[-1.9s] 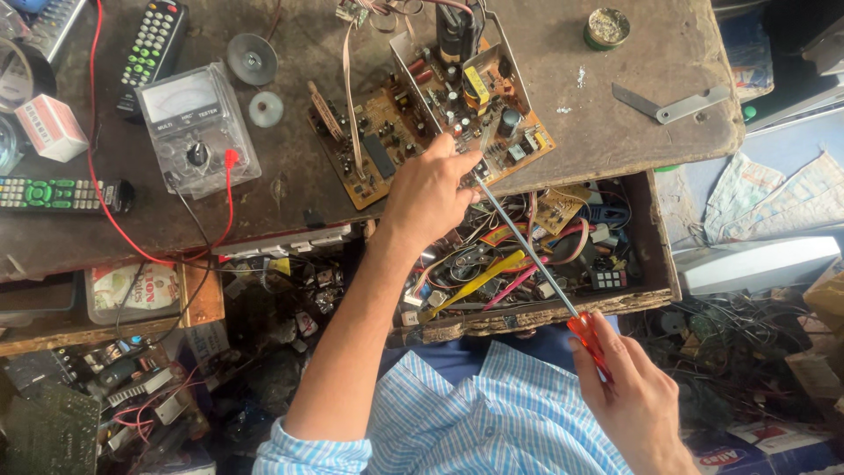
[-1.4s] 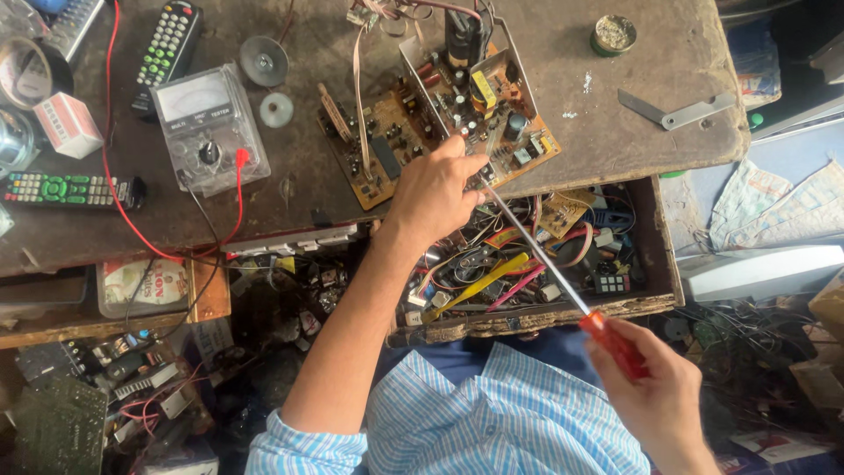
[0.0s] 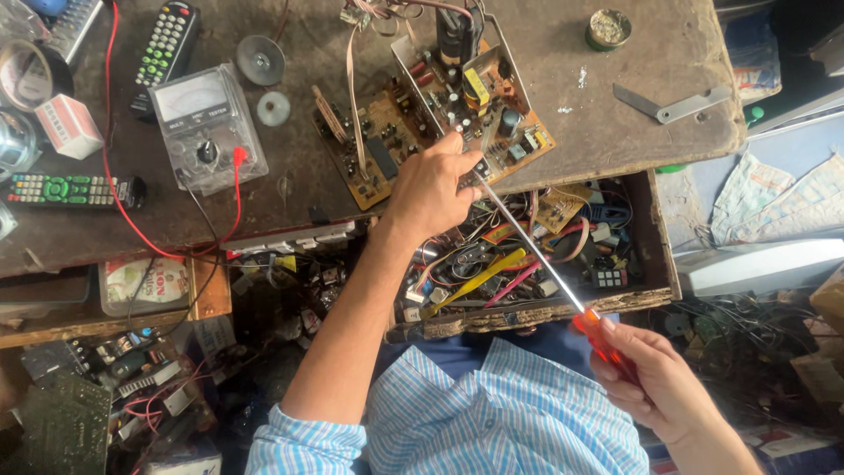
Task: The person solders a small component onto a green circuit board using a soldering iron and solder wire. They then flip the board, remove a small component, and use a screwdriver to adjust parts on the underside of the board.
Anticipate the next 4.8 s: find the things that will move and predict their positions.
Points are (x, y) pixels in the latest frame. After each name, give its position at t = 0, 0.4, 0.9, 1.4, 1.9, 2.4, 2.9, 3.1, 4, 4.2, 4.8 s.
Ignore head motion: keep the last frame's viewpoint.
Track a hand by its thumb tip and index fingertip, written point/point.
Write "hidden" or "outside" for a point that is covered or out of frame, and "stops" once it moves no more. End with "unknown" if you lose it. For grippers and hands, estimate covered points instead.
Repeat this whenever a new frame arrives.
right hand: (604, 325)/(584, 327) (597, 332)/(594, 318) (588, 329)/(588, 317) (590, 333)/(583, 318) (591, 333)/(583, 325) (588, 338)/(576, 324) (584, 342)/(574, 331) (573, 353)/(583, 333) (587, 332)/(566, 340) (589, 362)/(575, 323) (591, 358)/(614, 330)

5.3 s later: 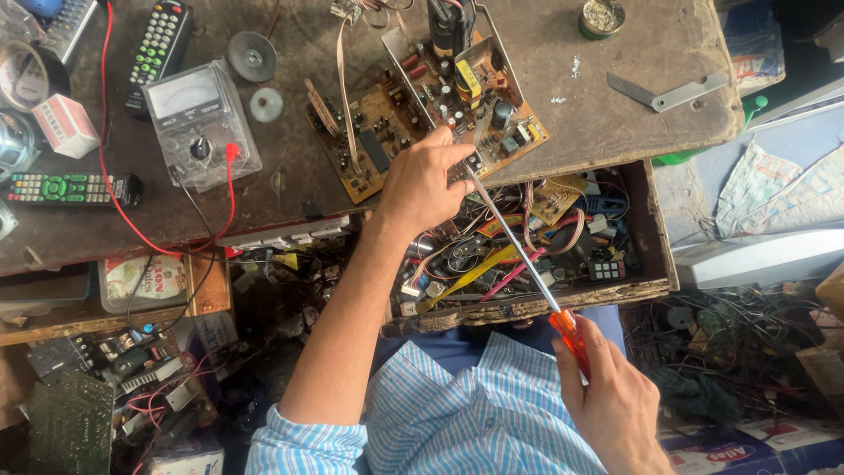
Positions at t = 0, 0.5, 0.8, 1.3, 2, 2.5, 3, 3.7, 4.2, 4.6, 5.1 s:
long red-handled screwdriver: (541, 284) (543, 284) (543, 284) (543, 282) (542, 283) (578, 282) (531, 303) (502, 276) stops
large green and brown circuit board: (422, 111) (422, 111) (422, 110) (422, 111) (423, 110) (420, 112) (424, 121) (433, 125) (431, 51) (517, 34) (471, 5)
left hand: (472, 188)/(473, 151) (473, 188)/(472, 150) (474, 187)/(473, 151) (474, 186)/(474, 150) (474, 186)/(473, 150) (471, 188)/(469, 147) (382, 222)/(347, 199) (390, 237)/(364, 214) (418, 198)/(422, 155) (485, 135)/(486, 116) (395, 83)/(386, 61)
right hand: (559, 347)/(577, 320) (568, 339)/(577, 327) (569, 337)/(577, 338) (572, 335)/(582, 356) (573, 334)/(580, 367) (618, 353)/(614, 341) (580, 335)/(586, 301) (496, 269)/(498, 234) (452, 153)/(438, 126) unknown

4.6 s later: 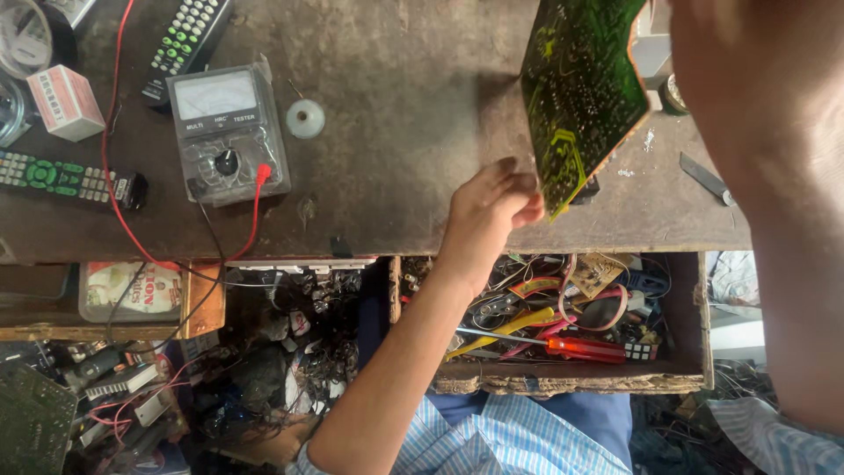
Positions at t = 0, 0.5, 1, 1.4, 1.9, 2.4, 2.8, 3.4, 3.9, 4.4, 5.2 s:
large green and brown circuit board: (583, 86) (547, 50) (525, 114) (511, 184) (516, 172) stops
analog multimeter with leads: (227, 135) (227, 135) (227, 135) (227, 135) (227, 135) (227, 135) (227, 135) (244, 105) (93, 198) (229, 171) (229, 171)
small yellow screwdriver: hidden hidden hidden hidden hidden hidden hidden hidden (205, 115) (211, 85) (133, 5)
left hand: (526, 182)/(526, 157) (445, 114)/(439, 89) (404, 172)/(381, 105) (401, 209)/(391, 160) (315, 295)/(337, 329) (396, 353)/(400, 368) (416, 363)/(409, 382) (321, 130)/(200, 78) (197, 216)/(71, 190) (240, 89)/(194, 83) (155, 19)/(142, 13)

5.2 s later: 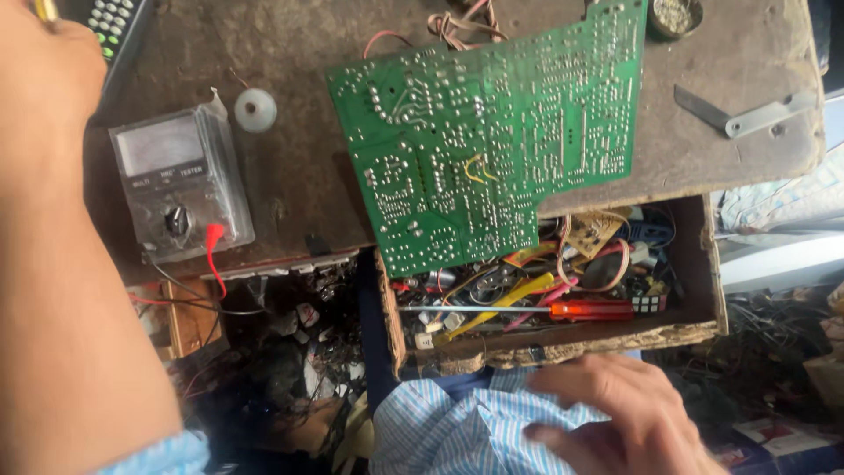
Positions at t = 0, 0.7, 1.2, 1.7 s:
large green and brown circuit board: (488, 139) (488, 139) (455, 125) (448, 121)
small yellow screwdriver: (46, 11) (390, 249) (440, 272) (475, 276)
left hand: (77, 23)/(62, 18) (399, 272)/(390, 243) (445, 292)/(439, 265) (485, 303)/(470, 272)
right hand: (538, 431)/(552, 386) (603, 201)/(679, 146) (597, 65)/(644, 2) (573, 220)/(592, 195)

